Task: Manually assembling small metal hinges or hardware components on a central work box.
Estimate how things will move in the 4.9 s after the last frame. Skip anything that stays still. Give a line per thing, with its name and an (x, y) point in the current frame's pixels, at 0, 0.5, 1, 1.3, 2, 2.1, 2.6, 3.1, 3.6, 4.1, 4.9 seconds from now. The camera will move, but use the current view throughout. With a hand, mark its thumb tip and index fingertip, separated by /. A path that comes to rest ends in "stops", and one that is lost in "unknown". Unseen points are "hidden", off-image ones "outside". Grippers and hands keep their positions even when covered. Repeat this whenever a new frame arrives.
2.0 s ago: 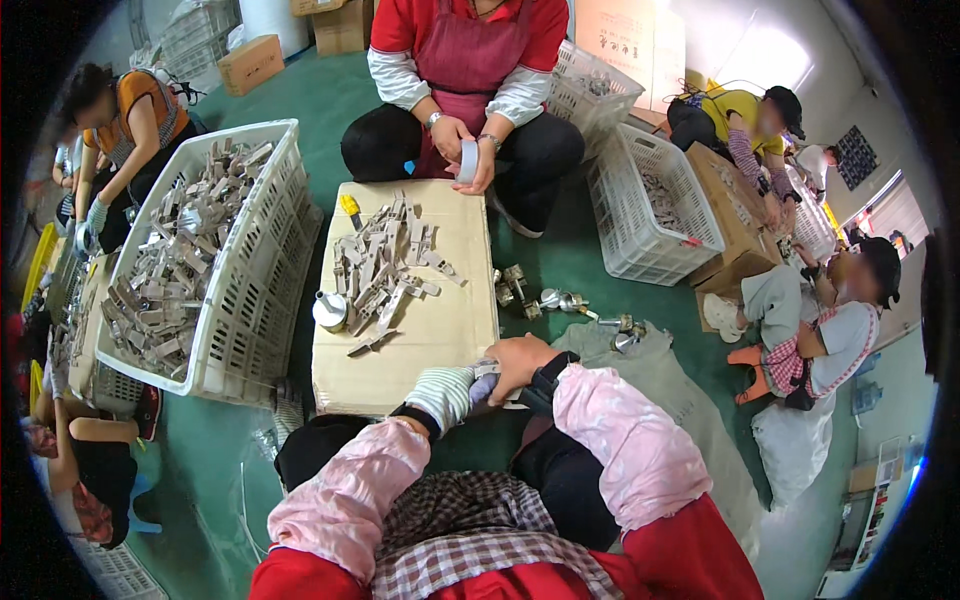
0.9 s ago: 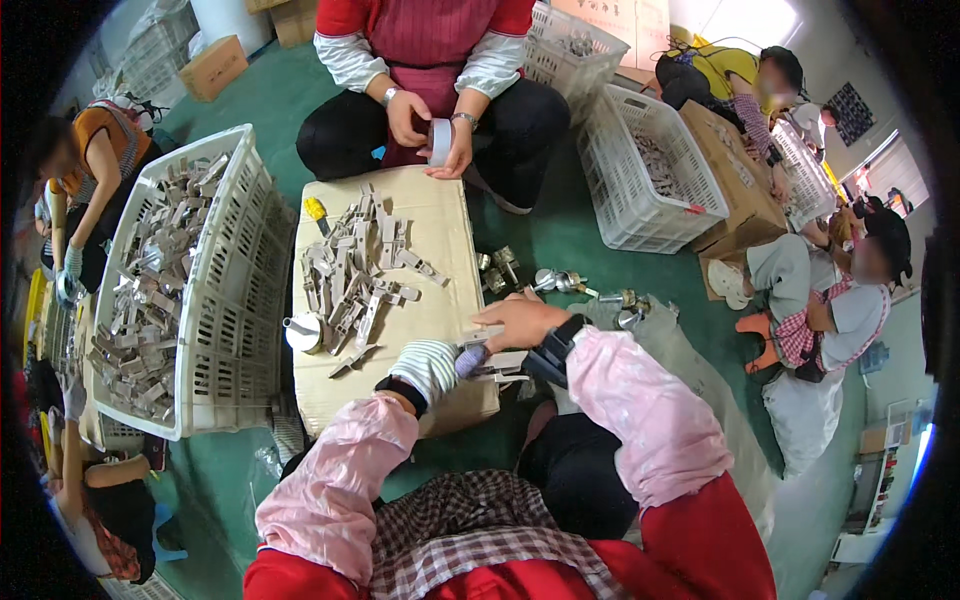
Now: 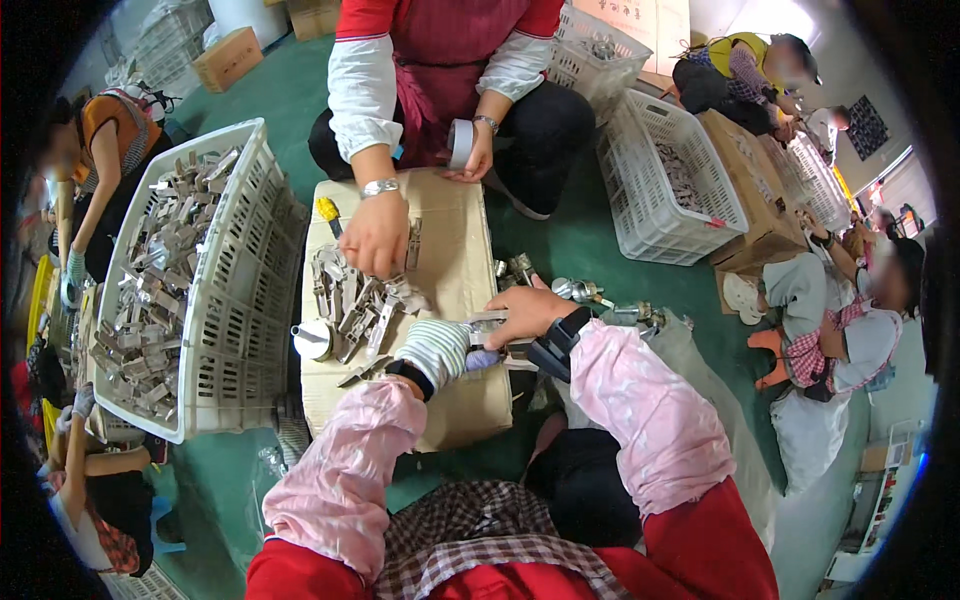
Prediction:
metal cylinder with taped-on clips: (486, 330) (492, 320) (484, 283) (494, 287) (478, 248) (465, 244) (481, 230) (472, 208) (470, 200) (477, 245) (497, 375)
left hand: (496, 355)/(470, 341) (486, 317)/(481, 310) (489, 298)/(468, 296) (479, 274)/(474, 277) (485, 253)/(467, 256) (468, 249)/(451, 255) (472, 207)/(461, 231) (465, 209)/(457, 216) (464, 175)/(460, 187) (478, 238)/(468, 249) (495, 371)/(485, 363)
right hand: (493, 349)/(491, 312) (502, 334)/(490, 292) (495, 295)/(485, 268) (495, 309)/(482, 258) (488, 256)/(479, 241) (477, 247)/(464, 228) (489, 244)/(486, 214) (478, 215)/(474, 196) (484, 222)/(478, 174) (491, 269)/(488, 233) (507, 395)/(509, 354)

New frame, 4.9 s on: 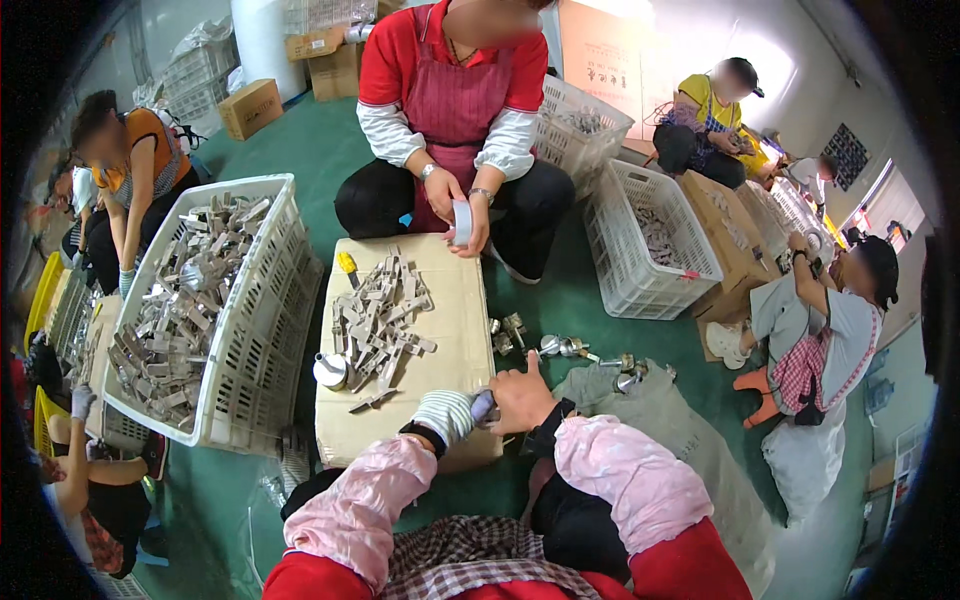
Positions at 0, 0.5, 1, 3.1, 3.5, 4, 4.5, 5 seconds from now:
metal cylinder with taped-on clips: (489, 408) (488, 392) (484, 374) hidden (460, 310) (462, 298) (452, 300) (474, 359)
left hand: (488, 404)/(479, 399) (476, 397)/(476, 383) (482, 373)/(469, 376) (458, 310)/(454, 311) (454, 312)/(450, 304) (456, 290)/(441, 307) (443, 304)/(439, 299) (474, 333)/(457, 361)
right hand: (498, 426)/(500, 391) (491, 414)/(486, 382) (489, 394)/(475, 354) (469, 329)/(469, 304) (467, 328)/(469, 298) (466, 310)/(469, 286) (460, 313)/(457, 285) (476, 361)/(474, 340)

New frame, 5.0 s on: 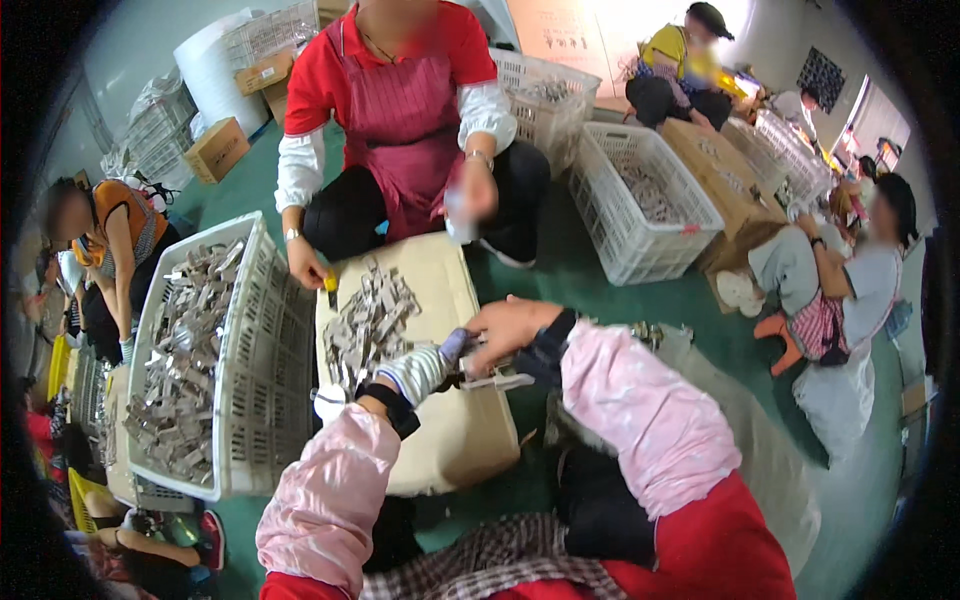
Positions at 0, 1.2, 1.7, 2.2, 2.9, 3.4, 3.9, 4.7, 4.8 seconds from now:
metal cylinder with taped-on clips: (477, 364) (416, 380) (400, 376) (392, 395) (390, 406) (381, 428) (400, 419) (362, 371) (345, 367)
left hand: (470, 339)/(461, 368) (391, 399)/(425, 449) (343, 402)/(415, 439) (378, 423)/(415, 458) (408, 453)/(406, 483) (413, 495)/(429, 507) (411, 416)/(449, 410) (345, 395)/(412, 395) (318, 384)/(375, 381)
right hand: (478, 367)/(475, 343) (479, 379)/(457, 370) (480, 372)/(476, 377) (479, 372)/(474, 376) (446, 395)/(439, 401) (437, 418)/(408, 408) (457, 434)/(450, 393) (495, 368)/(492, 364) (497, 369)/(493, 365)

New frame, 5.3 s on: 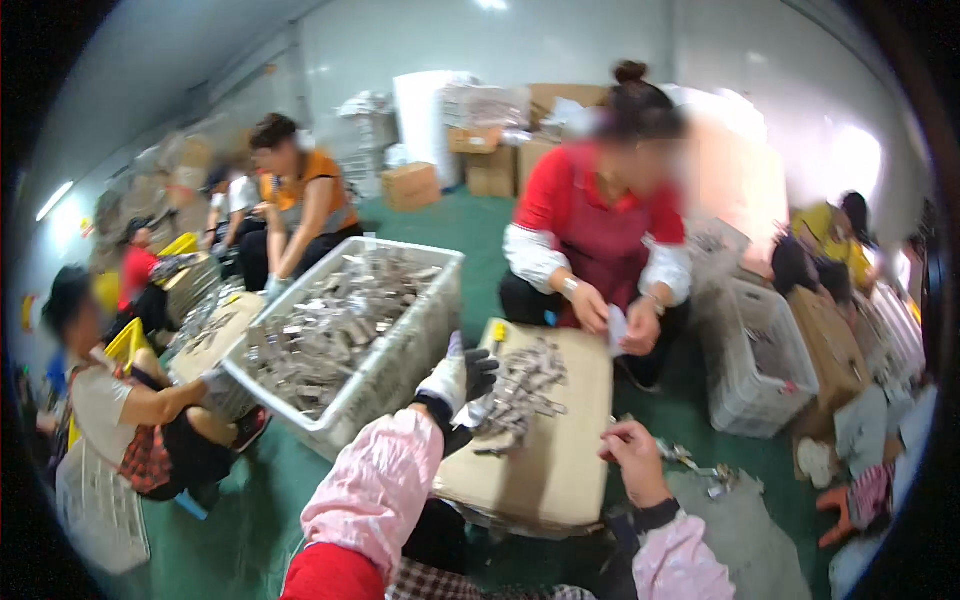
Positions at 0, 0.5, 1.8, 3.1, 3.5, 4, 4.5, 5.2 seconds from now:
left hand: (455, 333)/(491, 353) (569, 360)/(587, 386) (627, 346)/(632, 369) (584, 505)/(584, 513) (575, 518)/(574, 523) (576, 524)/(578, 532) (578, 538)/(578, 537) (599, 534)/(598, 538)
right hand: (611, 439)/(607, 436) (588, 473)/(585, 469) (594, 469)/(592, 465) (657, 442)/(654, 442) (651, 446)/(649, 446) (612, 465)/(613, 456) (488, 477)/(481, 427) (515, 487)/(507, 455)

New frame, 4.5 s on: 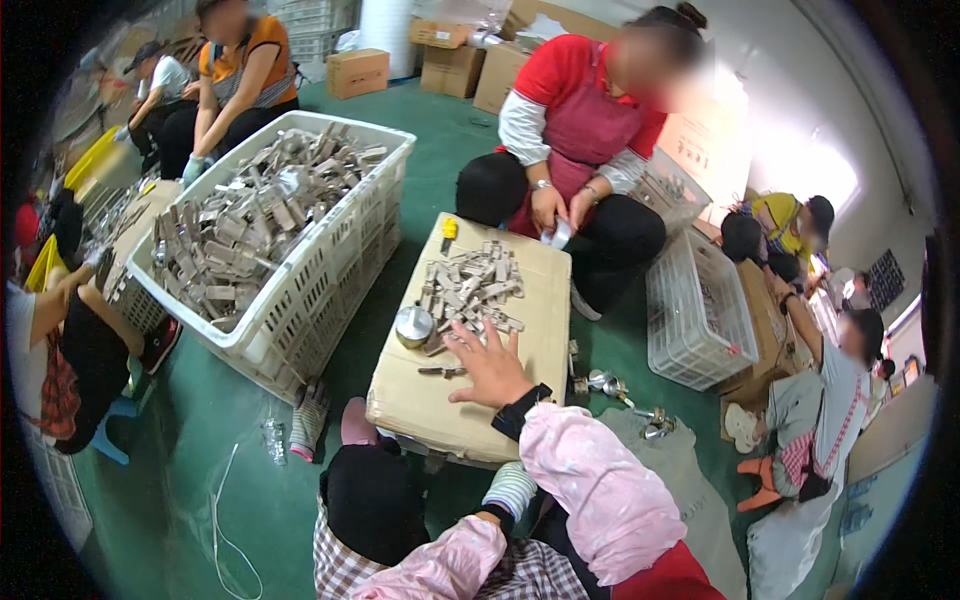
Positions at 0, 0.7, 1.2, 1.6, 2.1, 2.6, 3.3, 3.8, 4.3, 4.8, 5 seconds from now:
flat metal hinge clip: hidden hidden (525, 352) (521, 347) (580, 410) (560, 423) (555, 424) (553, 425) (574, 425) stops
flat metal hinge clip: (441, 369) (441, 369) (441, 369) (441, 369) (441, 369) (441, 369) (441, 369) (441, 369) (441, 369) (467, 429) (493, 422)
left hand: (532, 471)/(531, 469) (556, 469)/(553, 473) (554, 464)/(546, 465) (550, 466)/(546, 467) (552, 456)/(545, 461) (545, 461)/(541, 468) (548, 461)/(545, 469) (546, 460)/(544, 463) (540, 464)/(540, 468) (533, 473)/(531, 473) (535, 472)/(533, 472)
right hand: (455, 400)/(451, 340) (483, 413)/(475, 374) (536, 382)/(541, 358) (527, 360)/(534, 352) (599, 409)/(593, 405) (573, 422)/(572, 420) (568, 422)/(567, 419) (564, 425)/(563, 424) (514, 424)/(512, 414) (474, 430)/(472, 426) (467, 434)/(465, 431)

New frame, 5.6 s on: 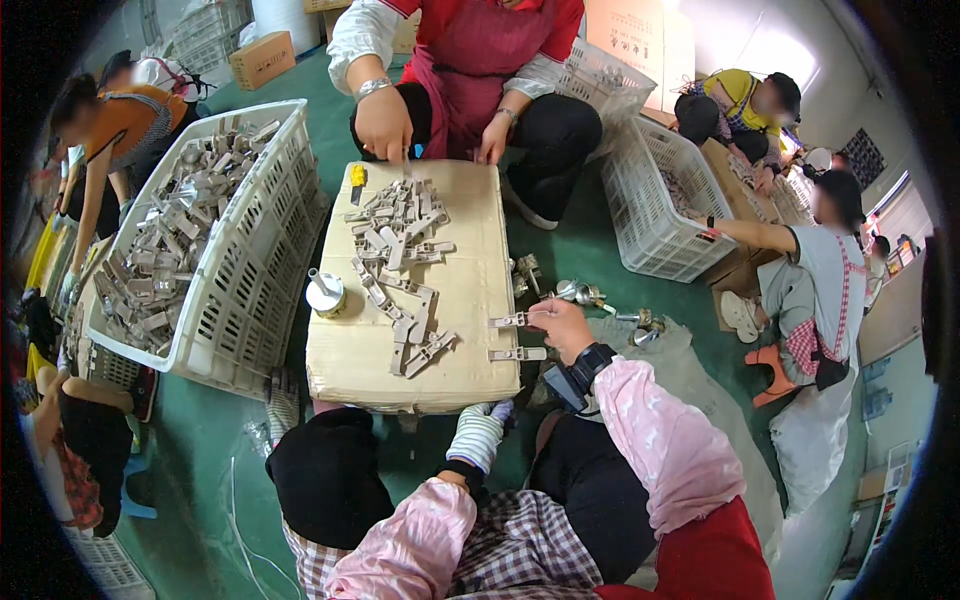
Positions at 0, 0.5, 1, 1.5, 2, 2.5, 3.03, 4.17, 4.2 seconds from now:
flat metal hinge clip: (429, 352) (429, 352) (429, 352) (429, 352) (414, 360) (493, 280) (506, 308) stops
right hand: (529, 315)/(530, 310) (524, 324)/(524, 320) (522, 328)/(523, 326) (526, 322)/(527, 313) (416, 369)/(412, 366) (510, 273)/(509, 267) (523, 303)/(522, 300) stops

